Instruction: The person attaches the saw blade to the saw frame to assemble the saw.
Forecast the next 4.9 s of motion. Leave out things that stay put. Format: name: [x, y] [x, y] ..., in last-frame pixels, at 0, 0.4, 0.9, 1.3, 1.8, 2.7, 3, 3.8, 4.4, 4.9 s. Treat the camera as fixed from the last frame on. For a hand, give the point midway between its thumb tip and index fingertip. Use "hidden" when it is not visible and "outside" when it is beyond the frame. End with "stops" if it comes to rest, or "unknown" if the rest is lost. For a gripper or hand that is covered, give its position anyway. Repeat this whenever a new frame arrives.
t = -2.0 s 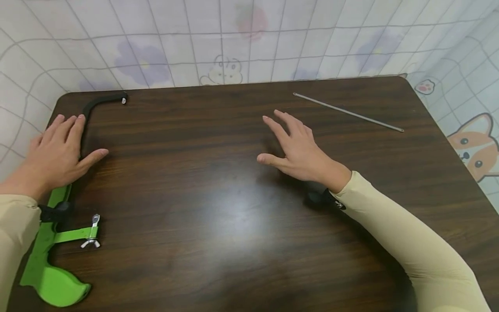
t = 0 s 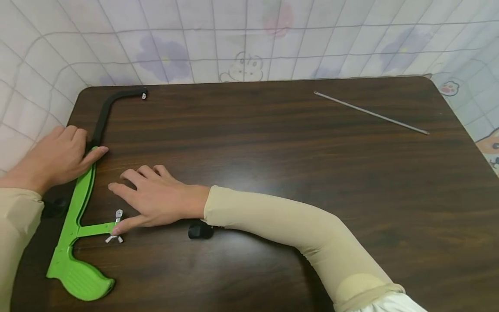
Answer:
green and black hacksaw frame: [83, 185] [83, 185] [85, 185] [88, 183] [92, 184] [101, 183] [104, 182] [114, 183] [124, 182] [136, 181]
left hand: [101, 147] [101, 147] [101, 144] [101, 145] [104, 144] [111, 147] [113, 147] [122, 149] [130, 147] [142, 146]
right hand: [117, 208] [113, 221] [100, 233] [105, 231] [110, 229] [131, 234] [137, 231] [146, 233] [156, 232] [167, 231]

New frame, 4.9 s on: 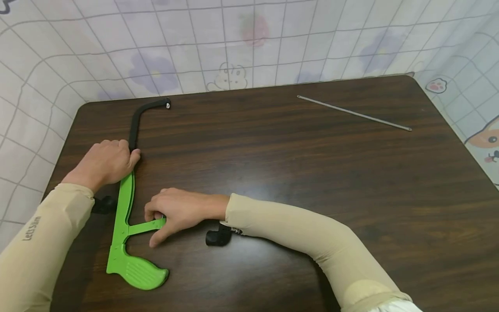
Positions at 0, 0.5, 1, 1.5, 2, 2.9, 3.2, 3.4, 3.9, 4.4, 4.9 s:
green and black hacksaw frame: [126, 185] [138, 184] [152, 183] [165, 181] [176, 179] [193, 178] [196, 178] [199, 178] [209, 177] [214, 175] [220, 175]
left hand: [135, 154] [146, 152] [158, 152] [171, 151] [180, 150] [195, 149] [198, 149] [200, 149] [208, 147] [213, 146] [217, 145]
right hand: [155, 231] [169, 230] [181, 230] [194, 228] [207, 227] [224, 225] [226, 226] [229, 225] [241, 224] [248, 222] [253, 221]

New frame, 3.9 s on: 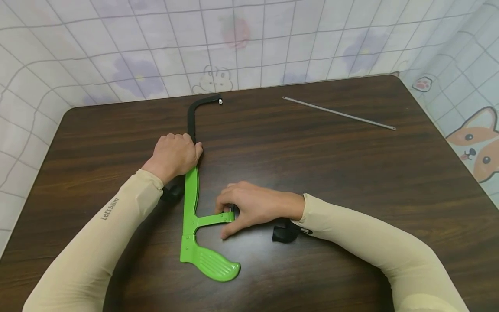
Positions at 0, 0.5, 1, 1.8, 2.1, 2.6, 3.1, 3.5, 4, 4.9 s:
green and black hacksaw frame: [192, 179] [197, 177] [203, 176] [212, 174] stops
left hand: [193, 150] [198, 148] [202, 147] [210, 147] [212, 146] [213, 147] [213, 149] [210, 149] [210, 155] [212, 169]
right hand: [222, 225] [230, 224] [235, 222] [244, 220] [247, 219] [247, 218] [245, 217] [245, 211] [247, 207] [267, 176]

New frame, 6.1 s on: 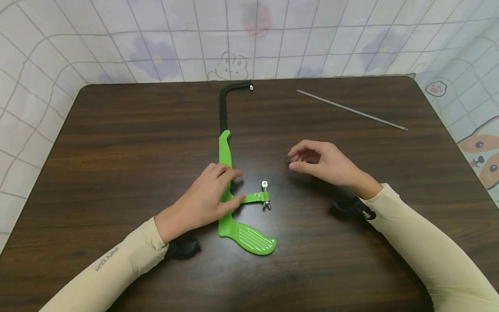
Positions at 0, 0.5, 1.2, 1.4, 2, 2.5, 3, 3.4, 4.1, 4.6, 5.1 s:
left hand: [242, 185] [257, 194] [262, 198] stops
right hand: [288, 162] [306, 150] [328, 130] [333, 125] [346, 116] [354, 111] [365, 110] [379, 109] [392, 116] [390, 124] [390, 123]

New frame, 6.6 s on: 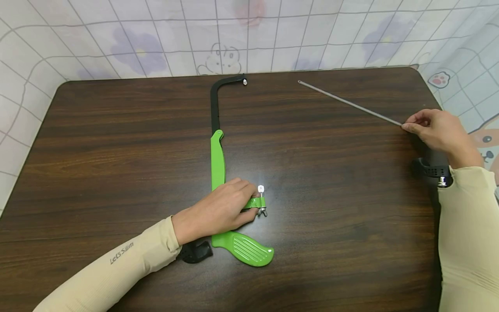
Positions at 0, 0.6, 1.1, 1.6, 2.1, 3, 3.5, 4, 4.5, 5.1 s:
thin metal saw blade: [355, 105] [354, 105] [357, 102] [357, 101] [359, 102] [358, 100] [350, 101] [340, 99] [333, 93] [319, 109]
right hand: [400, 126] [400, 126] [399, 125] [400, 125] [401, 126] [398, 128] [387, 130] [376, 131] [366, 137] [355, 156]

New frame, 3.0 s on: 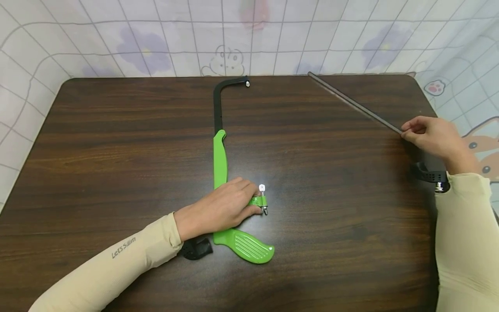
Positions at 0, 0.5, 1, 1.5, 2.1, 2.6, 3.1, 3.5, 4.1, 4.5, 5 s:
thin metal saw blade: [357, 104] [350, 105] [340, 103] [334, 96] [321, 112] [293, 128] [278, 127] [275, 132] [272, 127] [283, 130] [273, 125]
right hand: [395, 132] [385, 134] [375, 135] [365, 140] [354, 157] [334, 168] [319, 179] [311, 188] [304, 190] [299, 182] [294, 174]

